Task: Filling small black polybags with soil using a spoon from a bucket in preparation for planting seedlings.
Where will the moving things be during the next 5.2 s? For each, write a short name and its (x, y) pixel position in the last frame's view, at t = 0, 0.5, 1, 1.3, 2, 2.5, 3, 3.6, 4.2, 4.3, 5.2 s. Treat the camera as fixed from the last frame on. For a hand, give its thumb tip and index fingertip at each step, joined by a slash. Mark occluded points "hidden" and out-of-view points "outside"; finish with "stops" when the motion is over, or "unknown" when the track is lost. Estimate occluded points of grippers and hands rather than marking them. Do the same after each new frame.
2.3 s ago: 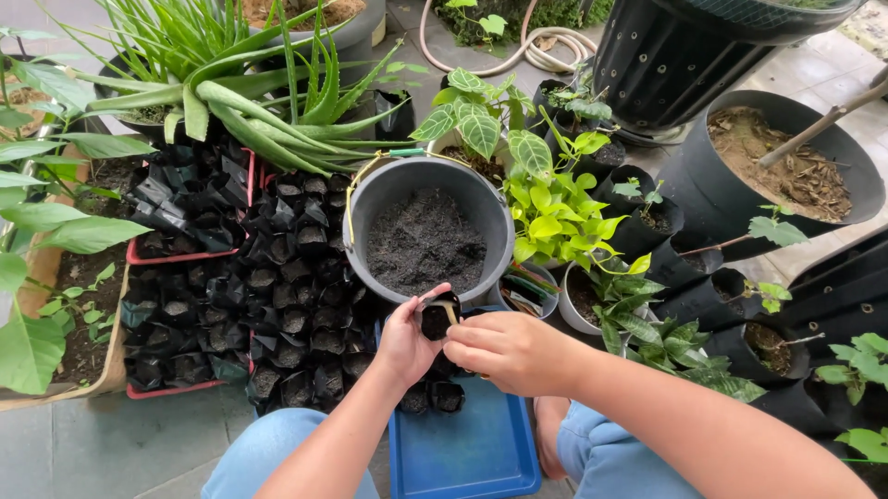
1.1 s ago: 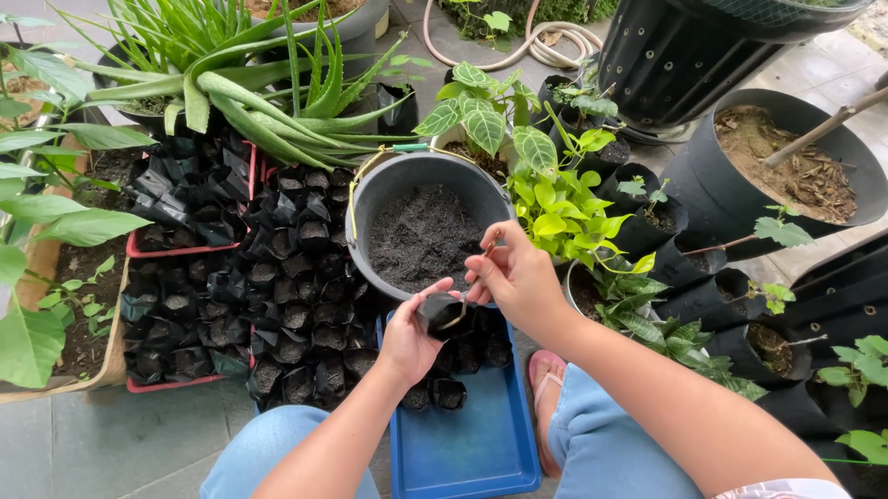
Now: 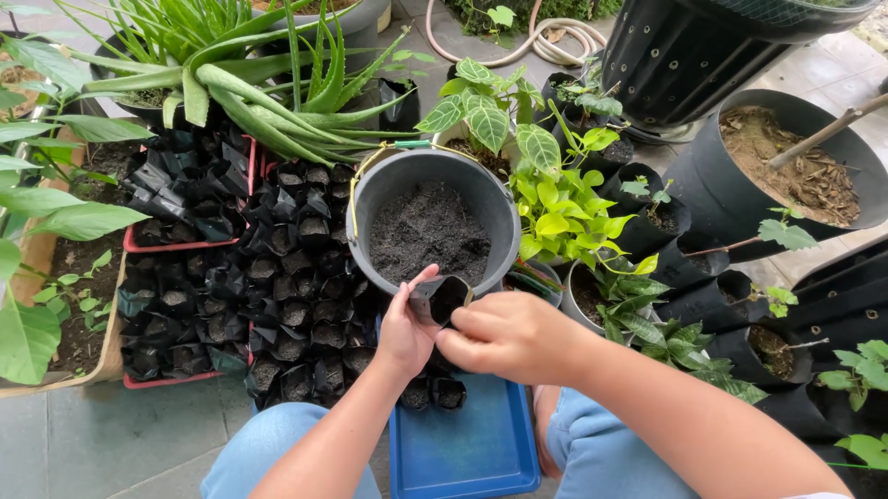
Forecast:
metal spoon: (465, 299) (449, 294) (462, 288) (459, 294) (451, 292) (474, 281) (464, 286) (454, 292) (456, 287) (457, 285) (455, 302)
left hand: (405, 284)/(431, 267) (404, 283)/(439, 274) (417, 289)/(450, 294) (418, 288)/(449, 288) (420, 286)/(444, 281) (410, 286)/(430, 271) (410, 289)/(431, 272) (409, 288)/(436, 277) (407, 285)/(434, 281) (410, 290)/(433, 286) (405, 289)/(432, 274)
right hand: (462, 337)/(442, 341) (464, 328)/(436, 323) (480, 284)/(488, 275) (477, 282)/(472, 259) (466, 295)/(458, 292) (490, 305)/(462, 294) (456, 307)/(438, 292) (465, 284)/(459, 277) (464, 317)/(445, 313) (464, 321)/(443, 318) (472, 335)/(450, 332)

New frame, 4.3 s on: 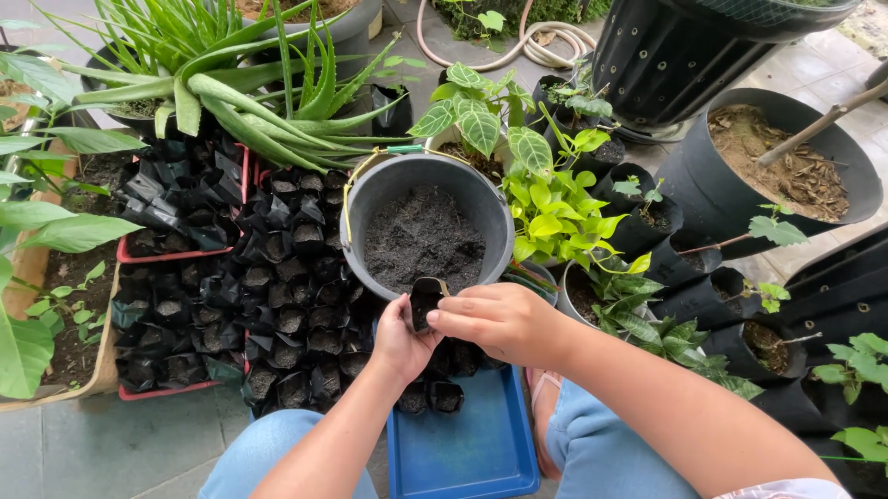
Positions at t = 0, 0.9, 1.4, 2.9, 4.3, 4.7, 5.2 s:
small black polybag: (425, 304) (421, 308) (421, 306) (416, 305) (403, 292) (362, 275) (370, 279)
metal spoon: (444, 288) (442, 306) (445, 295) hidden (478, 244) (443, 255) (429, 255)
left hand: (403, 294)/(426, 290) (397, 293)/(424, 278) (396, 292)/(422, 278) (394, 292)/(414, 275) (374, 284)/(397, 264) (342, 276)/(371, 263) (342, 275)/(359, 277)
right hand: (452, 324)/(431, 321) (459, 338)/(437, 336) (464, 316)/(445, 310) (426, 293)/(421, 290) (484, 211)/(470, 206) (459, 240)/(449, 246) (438, 253)/(431, 256)

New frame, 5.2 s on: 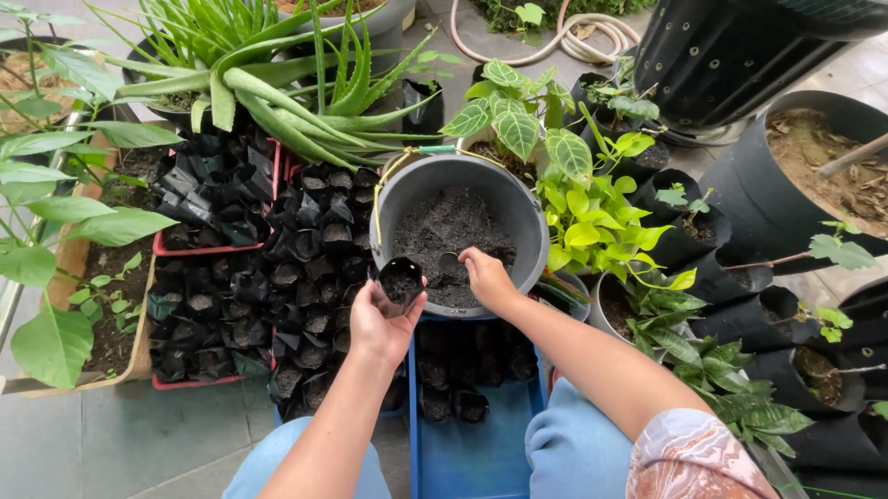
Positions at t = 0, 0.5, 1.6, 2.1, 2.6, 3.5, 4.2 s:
small black polybag: (398, 286) (409, 284) (423, 290) (427, 293) (442, 300) (437, 321) (441, 326)
metal spoon: (458, 261) (470, 274) (531, 261) (527, 250) (489, 280) (450, 337) (456, 334)
left hand: (371, 280)/(387, 284) (378, 278)/(401, 263) (394, 284)/(411, 268) (395, 286)/(413, 271) (410, 289)/(434, 274) (416, 297)/(449, 289) (424, 295)/(457, 291)
right hand: (467, 258)/(459, 261) (498, 251)/(484, 250) (576, 251)/(568, 244) (579, 220)/(560, 222) (511, 244)/(497, 245) (471, 372)/(447, 372) (478, 365)/(462, 365)

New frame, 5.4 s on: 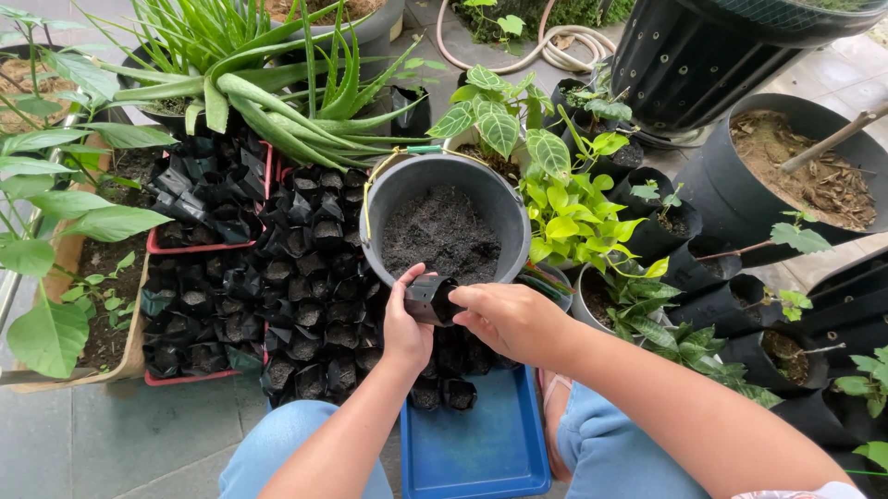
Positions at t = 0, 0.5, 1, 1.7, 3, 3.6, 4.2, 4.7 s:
small black polybag: (430, 299) (433, 303) (428, 300) (430, 296) (414, 291) (429, 294) (429, 299) (431, 306)
metal spoon: hidden (459, 289) (473, 275) (471, 266) (492, 214) (447, 277) stops
left hand: (396, 284)/(420, 268) (403, 285)/(431, 273) (400, 286)/(425, 273) (401, 283)/(425, 271) (384, 291)/(400, 293) (402, 278)/(430, 269) stops
right hand: (460, 314)/(451, 299) (477, 273)/(471, 265) (498, 248)/(493, 243) (493, 244)/(488, 236) (508, 227)/(499, 230) (461, 308)/(443, 298) (457, 331)/(434, 323) (461, 311)/(443, 302)

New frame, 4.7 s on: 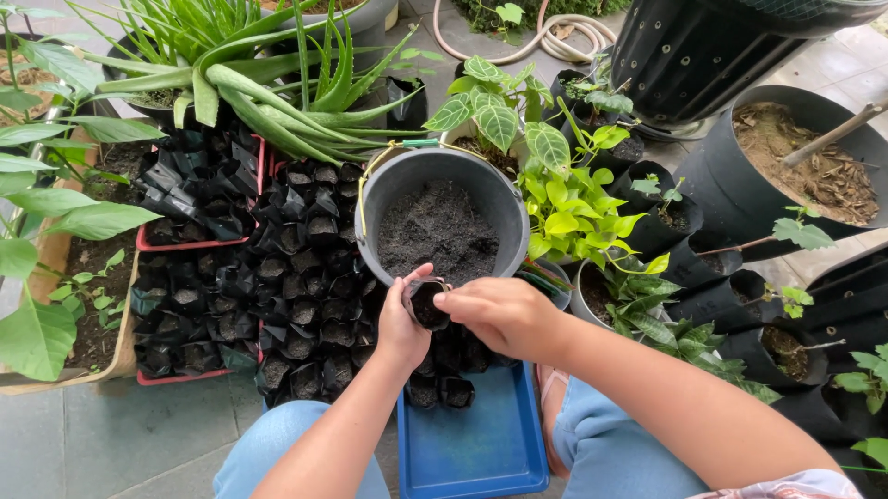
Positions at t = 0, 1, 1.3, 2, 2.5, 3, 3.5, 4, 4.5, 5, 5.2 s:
metal spoon: (444, 284) (455, 281) (462, 273) (491, 283) (476, 270) hidden hidden hidden hidden (449, 284) (445, 283)
left hand: (399, 277)/(428, 266) (417, 280)/(448, 275) (417, 281)/(447, 273) (405, 282)/(424, 260) (406, 286)/(427, 266) (410, 282)/(436, 267) (408, 276)/(432, 267) (423, 277)/(447, 270) (416, 276)/(446, 282) (407, 280)/(424, 287) (409, 285)/(437, 285)
right hand: (457, 313)/(438, 303) (480, 250)/(478, 222) (489, 243)/(488, 219) (489, 263)/(485, 232) (455, 277)/(464, 270) (456, 276)/(466, 273) (451, 283)/(446, 275) (458, 276)/(446, 262) (460, 292)/(433, 278) (461, 311)/(442, 308) (459, 318)/(431, 315)

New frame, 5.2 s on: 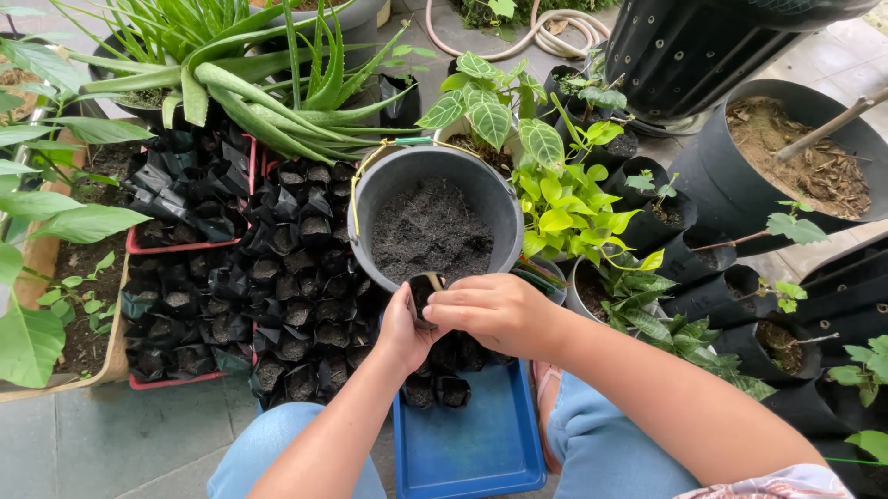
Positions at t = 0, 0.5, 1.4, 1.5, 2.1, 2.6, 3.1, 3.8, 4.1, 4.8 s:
metal spoon: (436, 283) (431, 301) (446, 279) (441, 282) (434, 287) (442, 274) (429, 283) (445, 285) (436, 291) (436, 286)
left hand: (403, 284)/(432, 284) (400, 284)/(432, 285) (401, 280)/(427, 265) (401, 278)/(428, 262) (400, 277)/(428, 261) (393, 277)/(418, 262) (401, 279)/(431, 264) (405, 276)/(434, 262) (409, 277)/(439, 263) (414, 278)/(442, 264)
right hand: (450, 318)/(422, 316) (447, 326)/(425, 323) (451, 318)/(425, 308) (452, 319)/(418, 309) (446, 330)/(419, 321) (456, 312)/(423, 300) (443, 315)/(413, 314) (461, 290)/(445, 274) (455, 292)/(443, 287) (452, 304)/(428, 309)

